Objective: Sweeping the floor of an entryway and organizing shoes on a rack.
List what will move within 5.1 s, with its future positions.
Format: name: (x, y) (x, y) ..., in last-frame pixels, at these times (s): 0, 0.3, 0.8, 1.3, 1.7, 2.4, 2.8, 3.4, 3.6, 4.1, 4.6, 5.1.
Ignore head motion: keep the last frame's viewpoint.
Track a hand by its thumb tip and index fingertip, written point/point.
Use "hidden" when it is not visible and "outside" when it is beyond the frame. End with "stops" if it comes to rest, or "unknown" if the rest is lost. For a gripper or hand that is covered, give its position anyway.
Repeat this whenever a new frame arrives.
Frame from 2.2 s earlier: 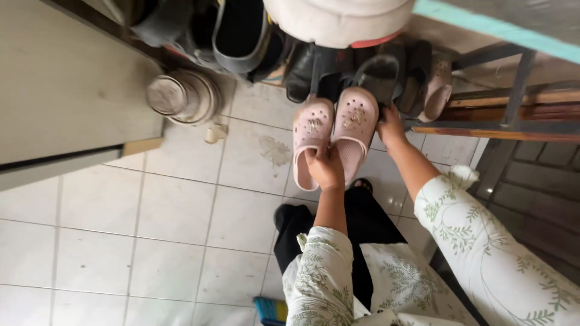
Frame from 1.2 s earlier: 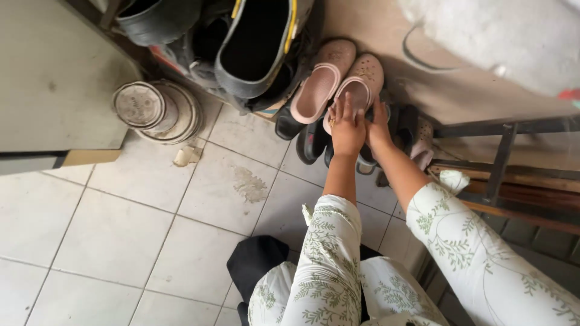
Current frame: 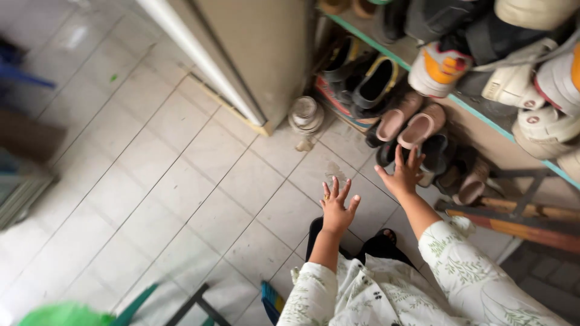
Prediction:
blue broom with wooden handle: (272, 303) (272, 303) (272, 303) (272, 303) (272, 303) outside outside outside outside outside outside outside
left hand: (360, 197)/(349, 180) (323, 218)/(306, 202) (324, 267)/(298, 265) outside outside outside outside outside outside outside outside outside
right hand: (374, 169)/(398, 144) (343, 193)/(352, 159) (316, 252)/(290, 219) outside outside outside outside outside outside outside outside outside

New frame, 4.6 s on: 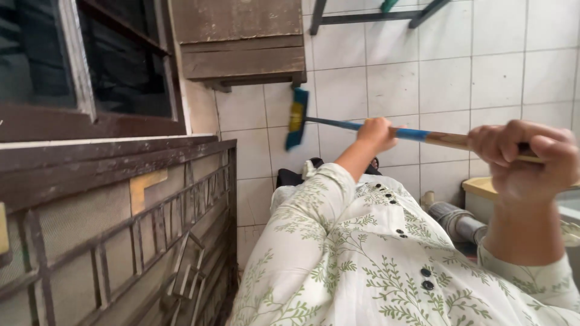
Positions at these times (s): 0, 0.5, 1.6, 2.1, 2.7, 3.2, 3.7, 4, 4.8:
blue broom with wooden handle: (381, 130) (401, 136) (455, 72) (430, 35) outside (341, 22) (385, 21) (366, 50) (401, 18)
left hand: (403, 129)/(390, 135) (424, 134)/(405, 144) (481, 68)/(465, 80) outside/(475, 3) outside (367, 29)/(357, 24) (421, 12)/(399, 26) (395, 42)/(379, 51) outside/(419, 16)
right hand: (539, 138)/(511, 160) outside outside outside outside (427, 35)/(420, 42) outside (502, 17)/(499, 32) outside

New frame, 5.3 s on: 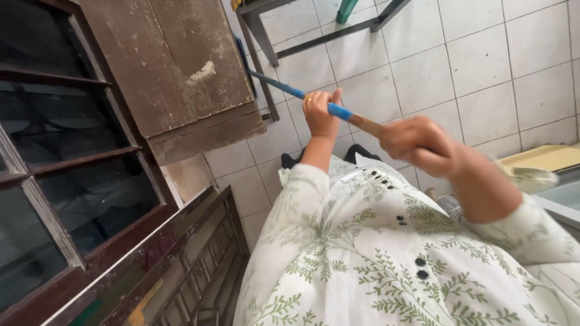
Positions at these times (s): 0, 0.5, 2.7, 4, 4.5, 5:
blue broom with wooden handle: (317, 103) (285, 76) (403, 148) (316, 201) (319, 200) (366, 212)
left hand: (340, 91)/(329, 107) (311, 79)/(302, 82) (449, 131)/(424, 144) (333, 193)/(333, 192) (338, 194)/(334, 193) (389, 204)/(385, 203)
right hand: (408, 157)/(410, 160) (355, 134)/(355, 139) outside (402, 216)/(407, 231) (408, 231)/(409, 246) (494, 278)/(492, 301)

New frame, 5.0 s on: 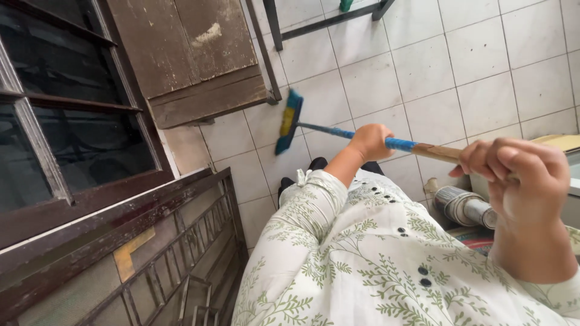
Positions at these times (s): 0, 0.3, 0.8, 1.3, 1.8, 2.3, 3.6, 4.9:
blue broom with wooden handle: (370, 139) (388, 122) (405, 104) (362, 72) (286, 52) (264, 96) (236, 75) (219, 95)
left hand: (392, 148)/(388, 148) (414, 127)/(411, 127) (439, 108)/(436, 108) (425, 23)/(416, 41) outside (244, 47)/(254, 59) (216, 29)/(212, 34) outside
right hand: (512, 153)/(510, 183) (578, 175)/(579, 196) outside/(562, 139) outside outside (304, 27)/(281, 22) (260, 44)/(238, 32) outside

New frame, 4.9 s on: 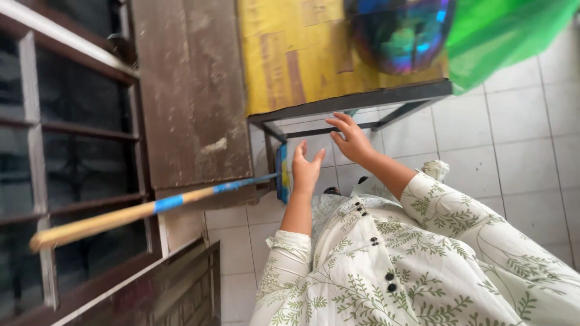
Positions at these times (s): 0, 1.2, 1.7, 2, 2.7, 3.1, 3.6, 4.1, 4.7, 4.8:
green plastic chair draped with green plastic sheet: (480, 45) (480, 45) outside outside outside outside stops
table with yellow patterned top: (340, 36) (340, 36) (340, 36) (340, 36) (340, 36) (340, 36) (340, 36) (344, 10) (344, 15) (349, 13)
left hand: (324, 151)/(305, 140) (509, 47)/(485, 18) (522, 22)/outside (552, 1)/outside outside outside (426, 73)/(407, 77) (411, 78)/(379, 108) (431, 77)/(400, 107) (438, 75)/(407, 107)
right hand: (332, 134)/(327, 120) outside outside outside outside outside (420, 15)/(416, 14) (413, 6)/(404, 12) (429, 6)/(420, 13) (434, 6)/(424, 14)

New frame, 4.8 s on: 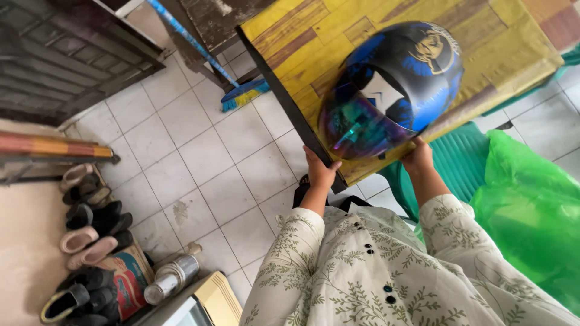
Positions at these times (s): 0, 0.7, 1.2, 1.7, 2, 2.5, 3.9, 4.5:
blue broom with wooden handle: (181, 32) (181, 32) (181, 32) (181, 32) (181, 32) (181, 32) outside outside
table with yellow patterned top: (394, 68) (406, 66) (412, 69) stops
left hand: (341, 160)/(302, 146) (355, 175)/(314, 159) (285, 196)/(254, 170) (207, 185)/(175, 162) (185, 142)/(154, 118) (162, 62)/(131, 35) outside (233, 9)/(233, 0)
right hand: (413, 133)/(406, 130) (426, 148)/(429, 150) (325, 197)/(346, 185) (226, 157)/(237, 139) (213, 113)/(223, 98) (167, 29)/(173, 11) outside outside

